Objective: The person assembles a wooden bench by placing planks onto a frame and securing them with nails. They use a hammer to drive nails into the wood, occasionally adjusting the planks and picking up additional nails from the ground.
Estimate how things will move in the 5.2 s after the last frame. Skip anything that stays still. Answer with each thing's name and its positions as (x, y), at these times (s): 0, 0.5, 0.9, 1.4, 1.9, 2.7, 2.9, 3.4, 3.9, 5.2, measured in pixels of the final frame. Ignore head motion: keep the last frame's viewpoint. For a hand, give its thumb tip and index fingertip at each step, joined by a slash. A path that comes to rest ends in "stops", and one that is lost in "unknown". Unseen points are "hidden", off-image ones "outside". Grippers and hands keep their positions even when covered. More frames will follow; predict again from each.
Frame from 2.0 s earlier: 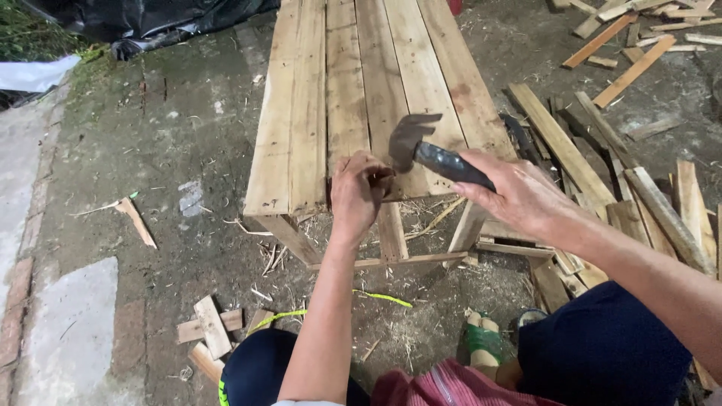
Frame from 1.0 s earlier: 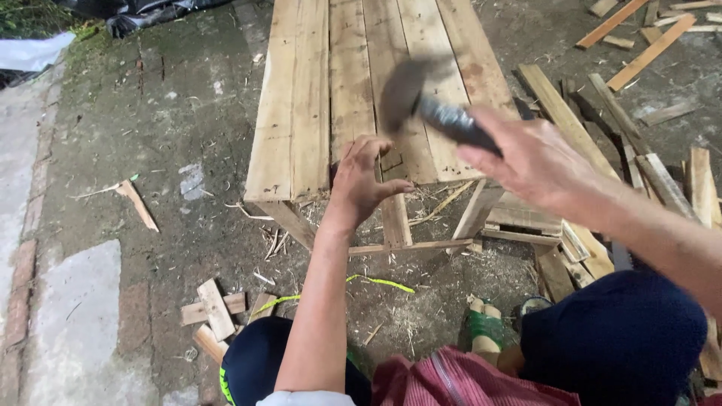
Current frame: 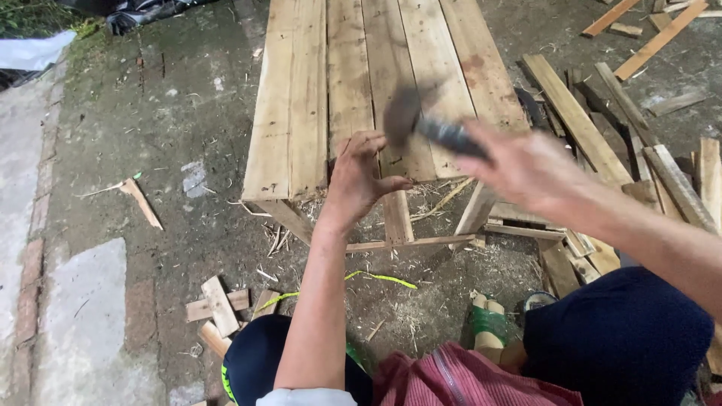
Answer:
claw hammer with dark handle: (442, 134) (453, 141) (450, 148) (454, 143) (458, 142) (457, 144) (457, 143) (458, 144) (460, 140) (485, 132)
left hand: (418, 188)/(394, 141) (416, 186)/(392, 143) (416, 186)/(389, 158) (398, 187)/(406, 184) (388, 193)/(399, 198) (384, 186)/(404, 185) (383, 187)/(400, 181) (385, 188)/(397, 178) (391, 193)/(408, 187) (372, 207)/(363, 163)
right hand: (463, 162)/(465, 139) (468, 159)/(472, 145) (458, 180)/(474, 153) (466, 170)/(478, 156) (462, 173)/(476, 159) (463, 172)/(477, 158) (464, 172)/(478, 158) (465, 174)/(479, 159) (469, 170)/(480, 158) (473, 167)/(483, 154)

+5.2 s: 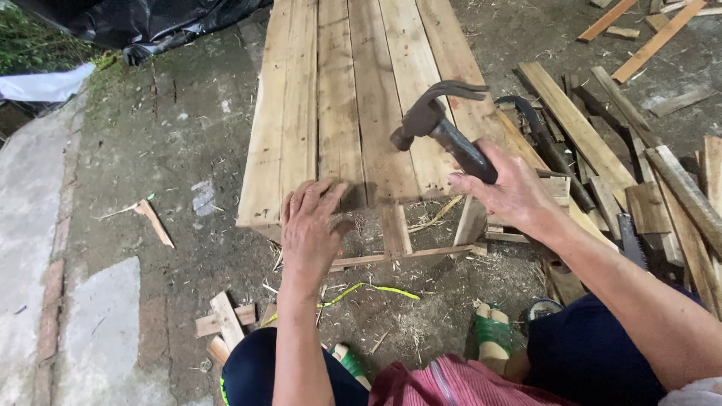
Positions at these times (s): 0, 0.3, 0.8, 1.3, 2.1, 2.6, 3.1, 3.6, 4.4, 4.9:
claw hammer with dark handle: (460, 147) (499, 147) (492, 145) (517, 137) (537, 135) outside outside outside stops
left hand: (358, 223)/(347, 181) (375, 216)/(374, 181) (378, 216)/(375, 177) (443, 213)/(434, 180) (440, 194)/(430, 180) (428, 213)/(429, 171) (450, 204)/(431, 174) (455, 203)/(436, 175) (455, 203)/(439, 174) (445, 209)/(428, 177)
right hand: (450, 180)/(461, 168) (464, 178)/(472, 170) (462, 177)/(469, 169) (471, 171)/(475, 165) (477, 169)/(481, 166) (698, 200)/(708, 183) (684, 346)/(696, 351) (543, 332)/(539, 316) (534, 329)/(536, 308) (562, 302)/(558, 299)

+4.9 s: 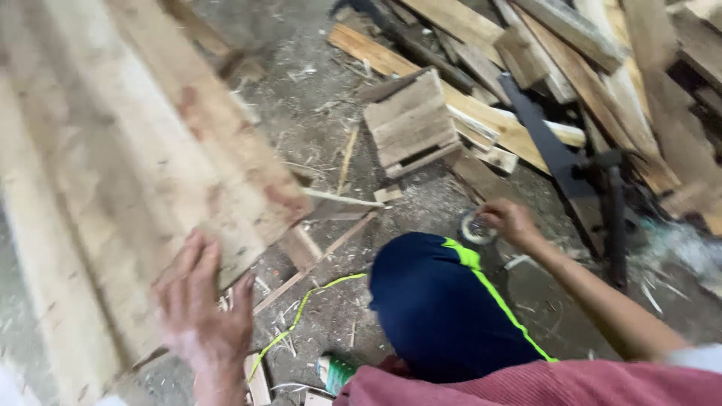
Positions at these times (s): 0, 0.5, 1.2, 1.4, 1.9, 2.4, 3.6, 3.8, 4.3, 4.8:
left hand: (251, 274)/(215, 243) (253, 270)/(200, 242) (214, 269)/(199, 248) (208, 254)/(208, 246) (221, 241)/(216, 248) (219, 251)/(206, 253) (219, 253)/(207, 253) (219, 254)/(207, 255) (220, 249)/(210, 251) (214, 249)/(202, 252)
right hand: (481, 215)/(477, 213) (239, 255)/(228, 251) (202, 243)/(196, 245) (198, 247)/(196, 248) (200, 244)/(200, 249) (312, 160)/(306, 173) (221, 277)/(221, 248) (224, 277)/(224, 249) (220, 276)/(223, 247) (226, 271)/(232, 244)

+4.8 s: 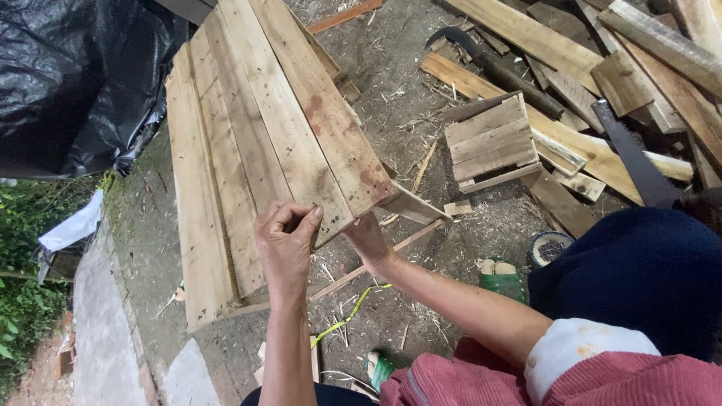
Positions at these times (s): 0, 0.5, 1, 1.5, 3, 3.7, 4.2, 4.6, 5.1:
claw hammer with dark handle: (702, 203) (702, 203) (702, 203) (702, 203) (442, 144) (359, 174) (360, 182) (363, 165) (367, 157)
small metal nail: hidden hidden (310, 206) (310, 208) (327, 203) (324, 199) (332, 204) stops
left hand: (321, 207)/(313, 208) (324, 205)/(318, 208) (327, 205)/(323, 210) (323, 206)/(319, 204) (329, 205)/(327, 205) (328, 200)/(325, 207) (337, 206)/(327, 205) (354, 237)/(317, 207) (351, 243)/(360, 238)
right hand: (321, 234)/(327, 215) (361, 277)/(366, 288) (321, 201)/(313, 198) (315, 198)/(303, 199) (456, 185)/(445, 130) (374, 208)/(360, 154) (374, 210)/(363, 169) (375, 206)/(371, 160) (382, 195)/(385, 160)

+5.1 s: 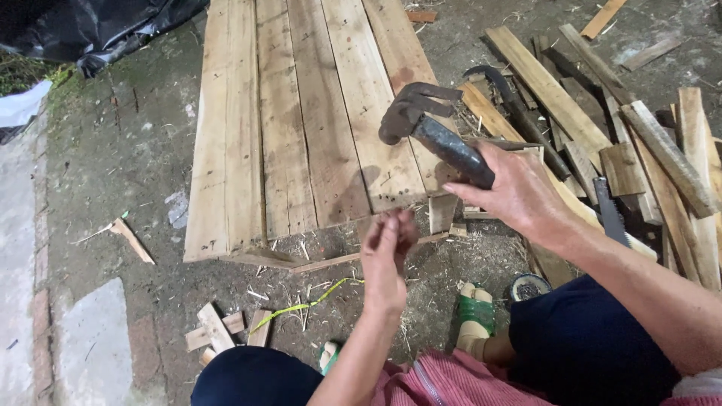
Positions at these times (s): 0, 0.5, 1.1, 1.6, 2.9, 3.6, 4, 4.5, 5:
claw hammer with dark handle: (449, 147) (454, 147) (448, 150) (449, 178) (457, 152) (452, 155) (445, 158) (452, 134) (463, 142)
left hand: (396, 224)/(401, 223) (377, 202)/(389, 204) (380, 203)/(385, 202) (381, 202)/(378, 215) (384, 200)/(376, 215) (382, 207)/(377, 206) (385, 213)/(381, 207) (387, 210)/(380, 205) (406, 229)/(383, 221)
right hand: (452, 187)/(463, 156) (454, 189)/(463, 163) (455, 185)/(463, 162) (464, 209)/(471, 188) (470, 183)/(474, 154) (481, 179)/(482, 187) (484, 172)/(479, 173) (483, 161)/(482, 137) (487, 149)/(484, 145)

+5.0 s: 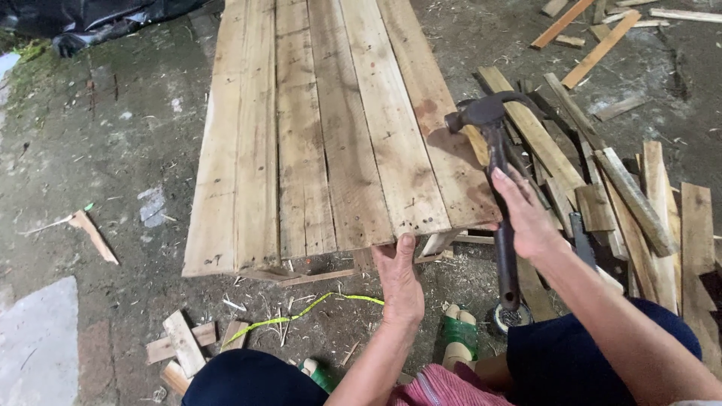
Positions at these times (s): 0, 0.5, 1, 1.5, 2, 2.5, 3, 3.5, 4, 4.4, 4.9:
claw hammer with dark handle: (498, 169) (495, 172) (499, 169) (497, 174) (502, 174) (487, 206) (500, 167) (502, 173) (507, 166) (488, 168) (497, 174)
left hand: (412, 247)/(384, 237) (407, 242)/(393, 224) (401, 245)/(393, 229) (400, 247)/(387, 232) (401, 240)/(389, 227) (401, 237)/(394, 224) (403, 236)/(386, 219) (405, 233)/(388, 222) (404, 234)/(387, 220) (404, 233)/(392, 221) (404, 231)/(391, 227)
right hand: (498, 177)/(493, 173) (477, 184)/(485, 179) (474, 185)/(486, 182) (487, 181)/(489, 182) (488, 182)/(490, 180) (508, 226)/(493, 229) (505, 185)/(493, 192) (509, 188)/(489, 185) (513, 165)/(484, 174) (499, 169)/(479, 181) (508, 186)/(486, 184)

